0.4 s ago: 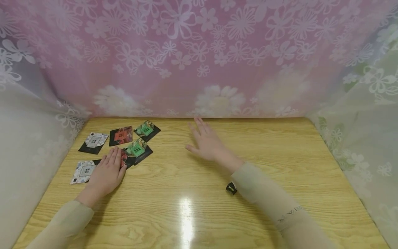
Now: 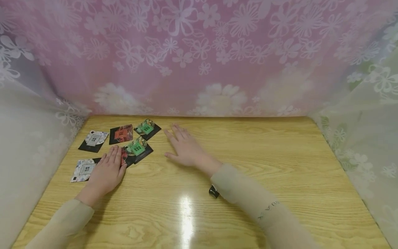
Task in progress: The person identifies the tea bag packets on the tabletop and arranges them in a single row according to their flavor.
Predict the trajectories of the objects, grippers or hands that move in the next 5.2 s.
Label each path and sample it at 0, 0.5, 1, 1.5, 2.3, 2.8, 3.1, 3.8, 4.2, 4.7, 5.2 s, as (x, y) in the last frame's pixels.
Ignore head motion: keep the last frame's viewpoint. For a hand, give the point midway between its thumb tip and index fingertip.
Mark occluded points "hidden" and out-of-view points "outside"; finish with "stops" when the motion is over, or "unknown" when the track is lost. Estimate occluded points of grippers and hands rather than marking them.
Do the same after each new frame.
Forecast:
green tea bag packet: (140, 149) (140, 149) (139, 149) (145, 150) (155, 151) (178, 144) (187, 141) (212, 135) (226, 134) (249, 136) (273, 139)
right hand: (169, 140) (146, 147) (137, 151) unknown

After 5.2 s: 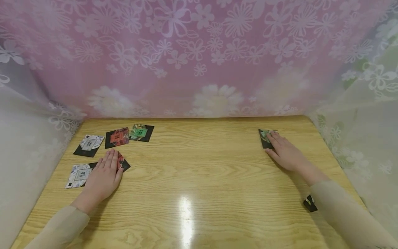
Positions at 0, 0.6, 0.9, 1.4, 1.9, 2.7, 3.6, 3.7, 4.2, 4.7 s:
green tea bag packet: (270, 139) (285, 140) stops
right hand: (269, 142) (283, 142) (283, 143) (279, 139) (255, 135) unknown

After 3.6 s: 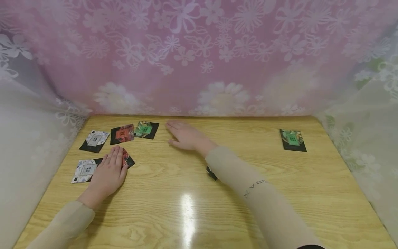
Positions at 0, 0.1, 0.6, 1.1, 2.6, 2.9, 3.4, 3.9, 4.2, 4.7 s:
green tea bag packet: (146, 130) (146, 130) (147, 130) (153, 131) (192, 138) (194, 138) (197, 140) (197, 140) (199, 140) (216, 136)
right hand: (171, 132) (167, 133) (153, 139) (159, 142) (198, 152) unknown

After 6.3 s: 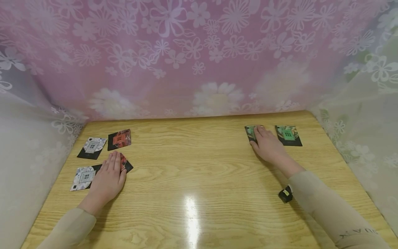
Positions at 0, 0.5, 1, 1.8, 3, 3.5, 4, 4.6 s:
red tea bag packet: (121, 164) (121, 164) (121, 164) (121, 164) (143, 155) (163, 146) (185, 140) (213, 139)

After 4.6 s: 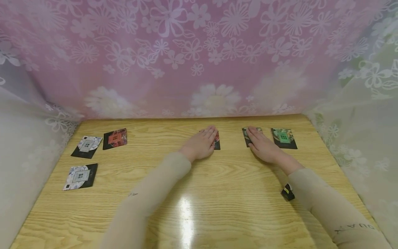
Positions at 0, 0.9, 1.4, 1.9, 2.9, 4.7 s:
red tea bag packet: (210, 140) (214, 140) (223, 139) stops
left hand: (220, 137) (217, 143) (226, 142) (229, 141) (211, 131) (132, 137)

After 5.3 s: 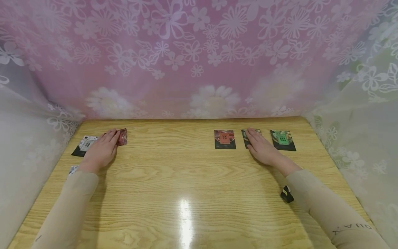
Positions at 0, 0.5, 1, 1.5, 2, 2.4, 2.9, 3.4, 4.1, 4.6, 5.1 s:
red tea bag packet: (116, 139) (116, 139) (118, 138) (134, 137) (153, 137) (167, 136) (185, 137) (187, 137) (187, 140) (192, 138) (193, 137)
left hand: (124, 138) (125, 138) (129, 138) (144, 136) (163, 136) (177, 136) (194, 137) (191, 133) (195, 138) (200, 135) (201, 138)

